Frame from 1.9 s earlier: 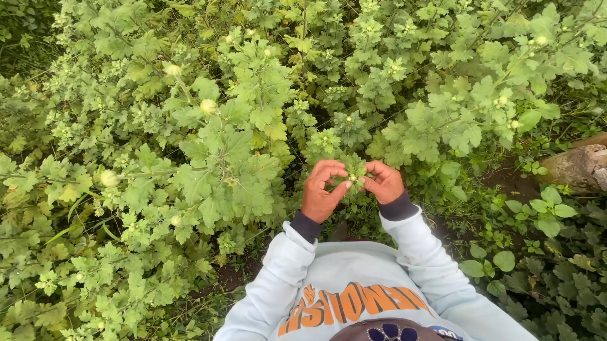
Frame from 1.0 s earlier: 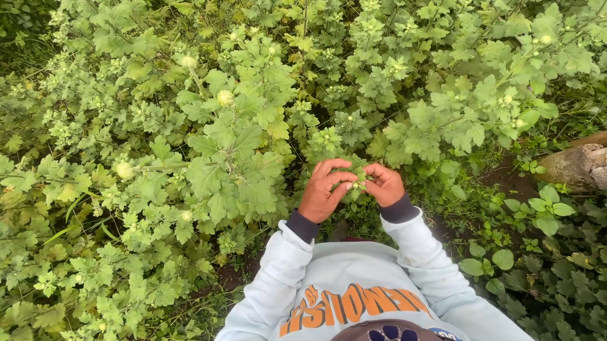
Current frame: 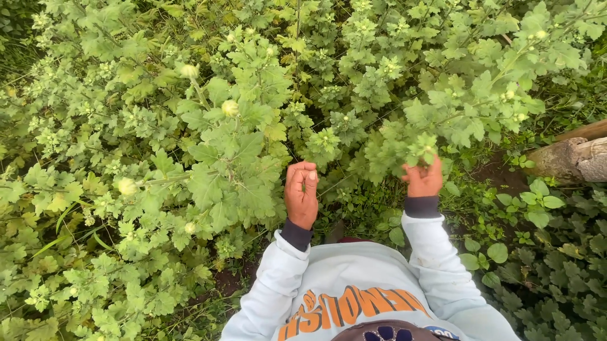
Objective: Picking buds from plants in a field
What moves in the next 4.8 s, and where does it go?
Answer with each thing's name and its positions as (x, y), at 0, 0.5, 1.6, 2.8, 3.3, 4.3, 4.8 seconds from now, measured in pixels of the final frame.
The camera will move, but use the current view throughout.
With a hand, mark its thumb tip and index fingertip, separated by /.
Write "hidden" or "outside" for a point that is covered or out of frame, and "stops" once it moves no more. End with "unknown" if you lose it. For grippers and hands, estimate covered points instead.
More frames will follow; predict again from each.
leafy stem with pale bud rosette: (423, 148) (411, 114) (411, 114) (411, 114) (411, 114) (411, 114) hidden
short dark green budding stem: (344, 120) (344, 120) (352, 123) (351, 185) (335, 198) hidden hidden
left hand: (310, 171)/(315, 184) (338, 184)/(336, 189) (335, 181)/(336, 183) (323, 206)/(323, 207) (315, 208)/(317, 208) (250, 84)/(225, 86) (258, 67)/(252, 67)
right hand: (408, 164)/(420, 151) (338, 167)/(338, 153) (342, 135)/(346, 141) (347, 185)/(348, 186) (337, 204)/(337, 206) (314, 88)/(324, 66) (265, 68)/(260, 64)

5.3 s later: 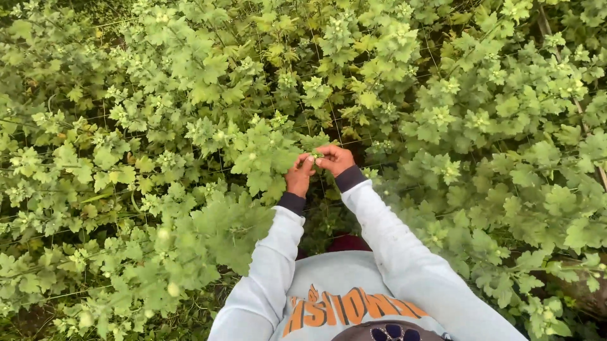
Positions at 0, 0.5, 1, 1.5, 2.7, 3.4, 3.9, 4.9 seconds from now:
left hand: (312, 157)/(309, 156) (312, 159)/(309, 157) (313, 160)/(310, 157) (314, 160)/(312, 159) (317, 159)/(314, 156) (322, 159)/(320, 158) (324, 162)/(323, 159) (296, 162)/(294, 158)
right hand: (316, 159)/(317, 148) (317, 159)/(316, 151) (317, 157)/(317, 153) (317, 162)/(317, 154) (322, 157)/(322, 152) (327, 161)/(325, 156) (327, 161)/(325, 158) (352, 126)/(353, 113)

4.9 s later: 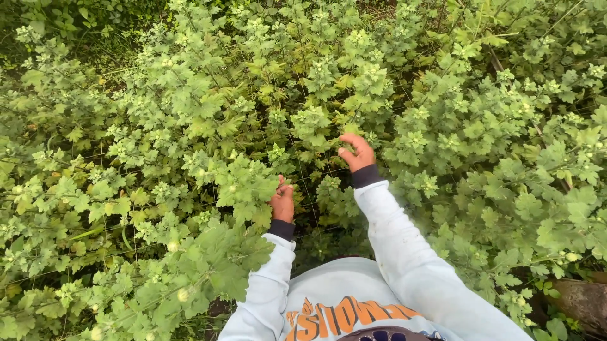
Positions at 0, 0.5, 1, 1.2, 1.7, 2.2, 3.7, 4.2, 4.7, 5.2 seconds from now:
tall leafy stem with bud cluster: (372, 78) (372, 80) (346, 171) (348, 177) (345, 184) (352, 191) stops
left hand: (289, 188)/(287, 185) (319, 190)/(313, 179) (346, 179)/(337, 166) (348, 181)/(333, 171) (346, 192)/(342, 182) (351, 197)/(351, 185) (351, 199)/(351, 192) stops
right hand: (338, 150)/(338, 138) (368, 112)/(370, 101) (350, 198)/(347, 185) (352, 202)/(348, 192) (357, 204)/(353, 197) (358, 193)/(356, 190) (356, 199)/(357, 195) (359, 195)/(362, 192) (358, 200)/(362, 198) (359, 197)/(360, 190)

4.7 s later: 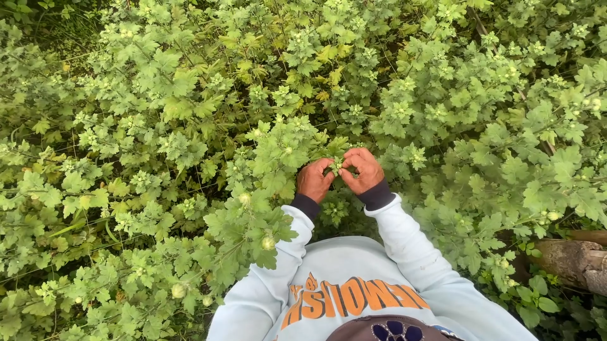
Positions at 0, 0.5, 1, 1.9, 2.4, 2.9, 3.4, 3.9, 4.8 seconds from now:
tall leafy stem with bud cluster: (336, 164) (335, 164) (340, 163) (340, 164) (340, 164) (338, 164) (346, 27) (346, 27) hidden
left hand: (332, 171)/(333, 164) (334, 170)/(332, 162) (342, 169)/(334, 166) (335, 163)/(337, 165) (335, 165)/(338, 159) (332, 158)/(336, 159) (305, 157)/(309, 161) (344, 165)/(345, 165) (440, 235)/(442, 207)
right hand: (341, 169)/(344, 167) (342, 167)/(342, 159) (346, 163)/(344, 163) (346, 163)/(346, 164) (345, 163)/(345, 165) (342, 163)/(342, 165) (356, 167)/(355, 161) (485, 230)/(475, 225) (459, 195)/(442, 198)

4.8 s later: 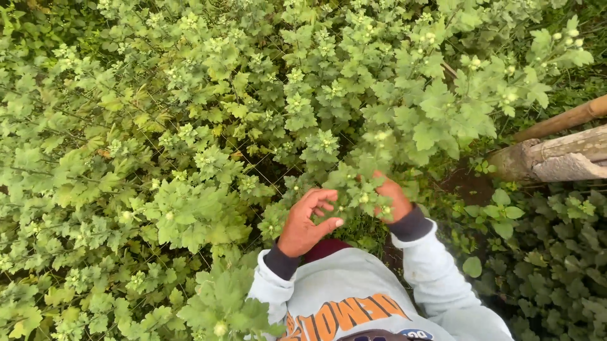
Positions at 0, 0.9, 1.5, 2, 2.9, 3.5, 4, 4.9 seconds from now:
branched stem with round buds: (372, 189) (409, 127) (390, 182) (382, 223) (355, 288) (361, 302) (358, 299) (364, 312)
left hand: (341, 221)/(335, 193) (324, 270)/(322, 257) (361, 320)/(359, 306) (372, 314)/(358, 296) (364, 292)/(354, 283) (366, 290)/(358, 282) (364, 290)/(357, 281) (363, 296)/(357, 285)
right hand: (367, 166)/(353, 175) (376, 152)/(376, 148) (375, 210)/(377, 193) (368, 232)/(363, 215) (409, 296)/(400, 279) (390, 308)/(378, 302) (385, 296)/(377, 291) (400, 316)/(394, 315)

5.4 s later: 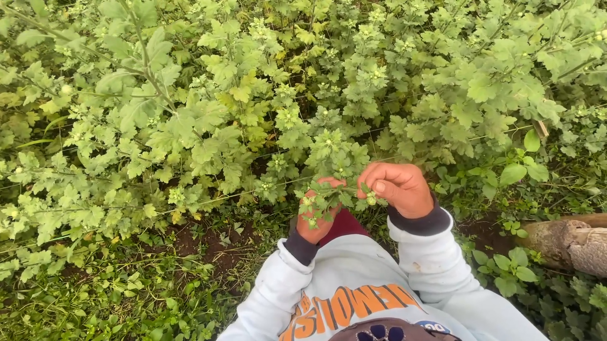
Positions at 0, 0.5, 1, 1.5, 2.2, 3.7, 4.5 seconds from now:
branched stem with round buds: (338, 193) (340, 196) (340, 189) (345, 181) (347, 177) (345, 179) (337, 177)
left hand: (343, 195)/(342, 181) (345, 197)/(343, 183) (342, 198)/(341, 177) (323, 201)/(330, 184) (323, 192)/(324, 182) (329, 213)/(322, 180) (318, 186)/(315, 181)
right hand: (373, 183)/(368, 193) (377, 188)/(373, 198) (353, 189)/(351, 173) (358, 176)/(356, 171) (360, 174)/(359, 170) (358, 174)/(356, 169) (350, 174)/(351, 170)

